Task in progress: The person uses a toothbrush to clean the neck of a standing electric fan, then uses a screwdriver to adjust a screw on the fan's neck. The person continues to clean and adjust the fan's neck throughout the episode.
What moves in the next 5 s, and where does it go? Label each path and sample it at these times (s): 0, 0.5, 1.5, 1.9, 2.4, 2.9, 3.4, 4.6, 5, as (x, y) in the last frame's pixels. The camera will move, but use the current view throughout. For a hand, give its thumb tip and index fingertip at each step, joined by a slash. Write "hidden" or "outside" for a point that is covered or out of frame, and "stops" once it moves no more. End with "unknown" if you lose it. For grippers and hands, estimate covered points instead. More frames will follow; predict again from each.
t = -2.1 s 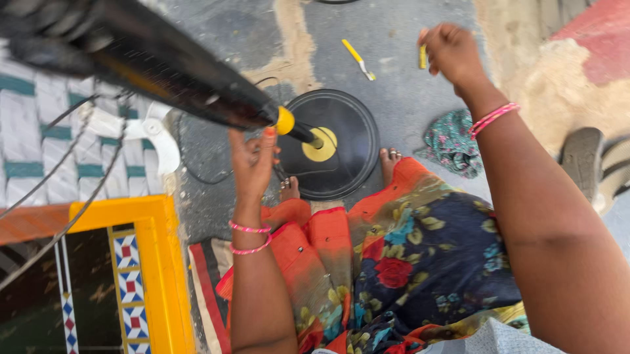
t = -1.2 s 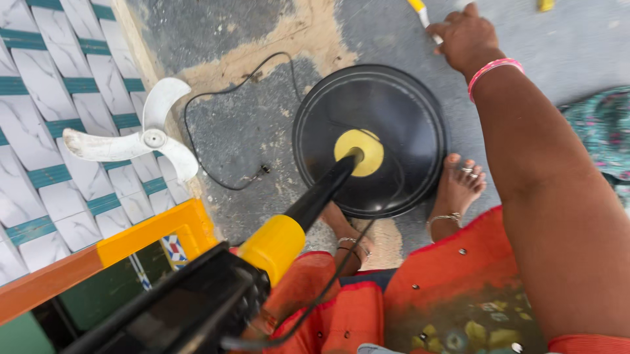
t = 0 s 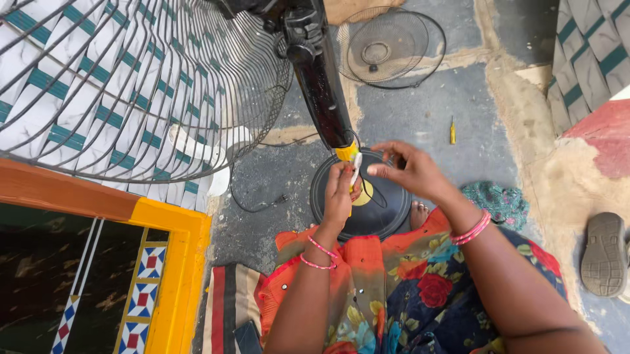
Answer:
yellow and white toothbrush: (355, 175) (347, 178) (344, 152) (348, 154) (340, 162) (344, 146) (355, 143) (352, 150) (341, 152)
left hand: (349, 169)/(357, 169) (338, 163)/(349, 157) (296, 143)/(287, 127) stops
right hand: (373, 171)/(373, 150) (356, 192)/(358, 154) (347, 168)/(344, 178) (357, 164)/(351, 179) (348, 179)/(345, 188) (365, 151)/(371, 144) (377, 145)/(380, 135) (353, 162)/(352, 177) (352, 165)/(349, 180)

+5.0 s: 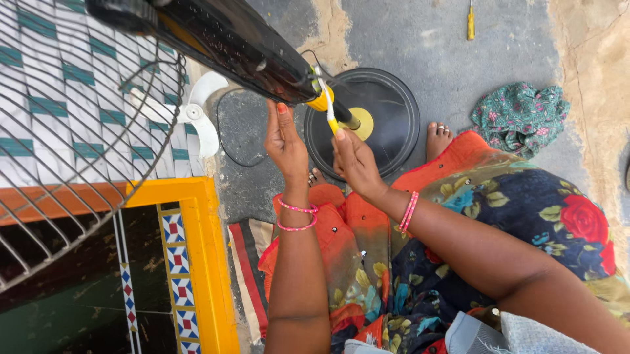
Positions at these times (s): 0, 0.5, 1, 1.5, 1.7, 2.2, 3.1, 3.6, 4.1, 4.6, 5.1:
yellow and white toothbrush: (332, 118) (331, 148) (332, 125) (349, 126) (335, 125) (340, 137) (303, 155) (290, 144) (283, 140) (282, 140) (289, 144)
black screw knob: hidden hidden hidden hidden hidden hidden hidden (351, 113) (331, 97) (326, 93) hidden
left hand: (284, 109)/(272, 93) (281, 109)/(273, 91) (283, 111)/(274, 93) (283, 112)/(275, 93) (284, 113)/(276, 94) (286, 110)/(280, 92) (290, 119)/(311, 126) (283, 116)/(275, 89) (274, 111)/(262, 87) (275, 112)/(260, 91) (282, 119)/(260, 99)
right hand: (348, 131)/(345, 149) (343, 154)/(339, 171) (345, 142)/(346, 154) (355, 136)/(354, 151) (340, 144)/(337, 162) (367, 141)/(354, 161) (325, 155)/(334, 156) (354, 120)/(341, 106) (329, 106)/(333, 88) (327, 104)/(331, 85) (335, 124)/(330, 118)

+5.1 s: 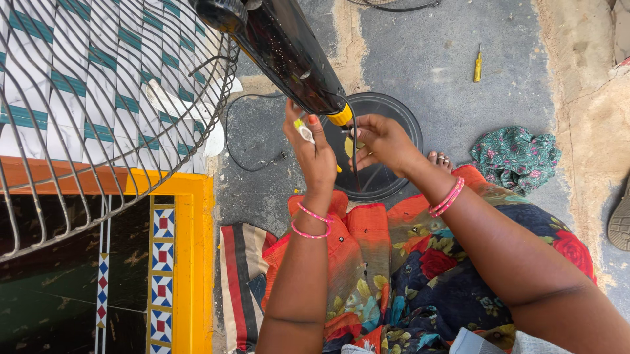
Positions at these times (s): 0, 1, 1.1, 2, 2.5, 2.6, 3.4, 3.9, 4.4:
left hand: (313, 119)/(291, 99) (323, 136)/(319, 116) (318, 139)/(304, 113) (321, 132)/(297, 101) (319, 131)/(300, 105) stops
right hand: (356, 131)/(351, 126) (364, 130)/(362, 110) (370, 110)/(373, 87) (358, 110)/(360, 93) (350, 102)/(353, 105) (354, 96)/(358, 103) (350, 106)/(358, 86) (355, 97)/(358, 109) (351, 103)/(354, 98)

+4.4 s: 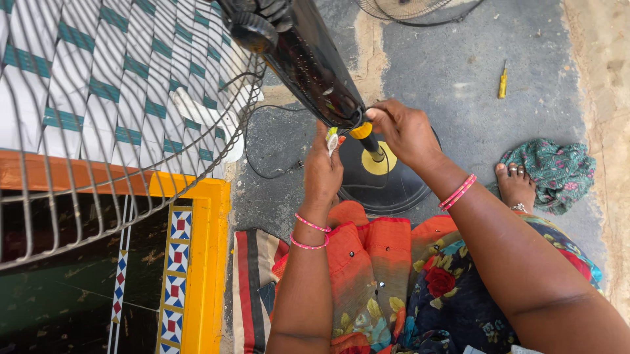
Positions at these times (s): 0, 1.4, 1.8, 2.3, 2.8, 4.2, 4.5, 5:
yellow and white toothbrush: (333, 144) (334, 143) (339, 140) (340, 138) (342, 136) (343, 132) (347, 130) (338, 127)
black screw knob: (368, 115) (371, 114) (373, 115) (375, 111) (376, 108) (372, 108) (378, 103) (378, 102)
left hand: (336, 145)/(319, 114) (338, 143)/(321, 110) (339, 142)/(322, 110) (340, 140)/(321, 109) (342, 141)/(324, 107) (345, 137)/(322, 103) (347, 140)/(323, 100) (351, 125)/(323, 97)
right hand: (370, 115)/(374, 110) (373, 109)/(378, 122) (373, 132)/(380, 99) (379, 112)/(384, 102) (373, 114)/(378, 106) (379, 116)/(376, 99) (377, 115)/(386, 101) (377, 109)/(381, 103)

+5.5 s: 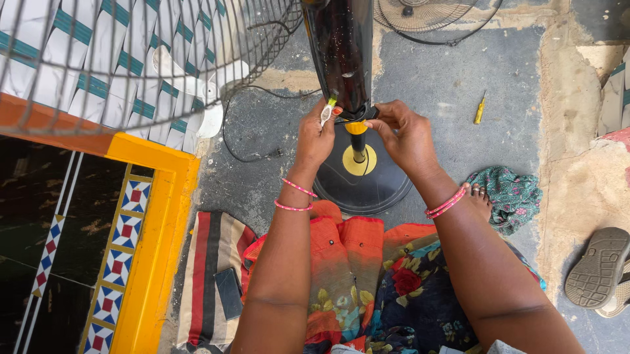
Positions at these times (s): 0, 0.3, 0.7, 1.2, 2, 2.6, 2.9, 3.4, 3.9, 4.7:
right hand: (368, 123)/(377, 110) (368, 125)/(381, 107) (369, 118)/(382, 115) (377, 112)/(387, 114) (382, 106)/(379, 115) (378, 107)/(378, 123) (376, 108)/(378, 118) (376, 117)/(378, 106) stops

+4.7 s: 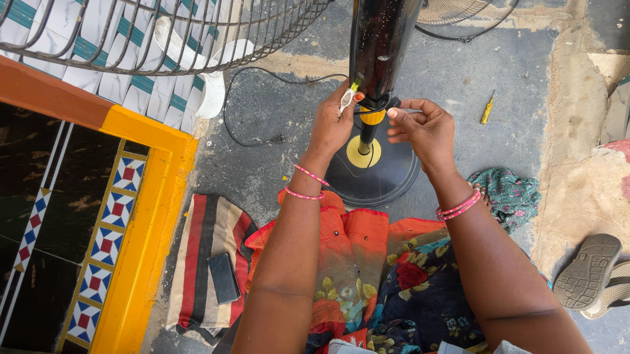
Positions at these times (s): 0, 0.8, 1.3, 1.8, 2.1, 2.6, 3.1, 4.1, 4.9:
yellow and white toothbrush: (348, 99) (347, 100) (348, 100) (347, 100) (347, 100) (343, 99) (327, 101) (305, 116) (308, 119)
black screw knob: (394, 103) (393, 104) (395, 105) (393, 106) (394, 108) (391, 105) (381, 109) (391, 101) (390, 106)
black and yellow pedestal fan: (380, 49) (380, 51) (382, 51) (381, 52) (381, 53) (374, 51) (353, 57) (273, 15) (280, 13)
left hand: (359, 94)/(354, 74) (357, 95)/(356, 73) (359, 97)/(357, 74) (358, 96)/(356, 74) (357, 96)/(355, 74) (357, 95)/(354, 75) (342, 95)/(342, 90) (310, 92)/(308, 104) (318, 93)/(312, 103)
right hand: (392, 113)/(397, 104) (388, 118)/(401, 95) (391, 115)/(407, 91) (388, 119)/(398, 103) (403, 101)/(393, 113) (383, 115)/(398, 105) (393, 96)/(381, 134) (381, 104)/(394, 107) (375, 118)/(399, 121)

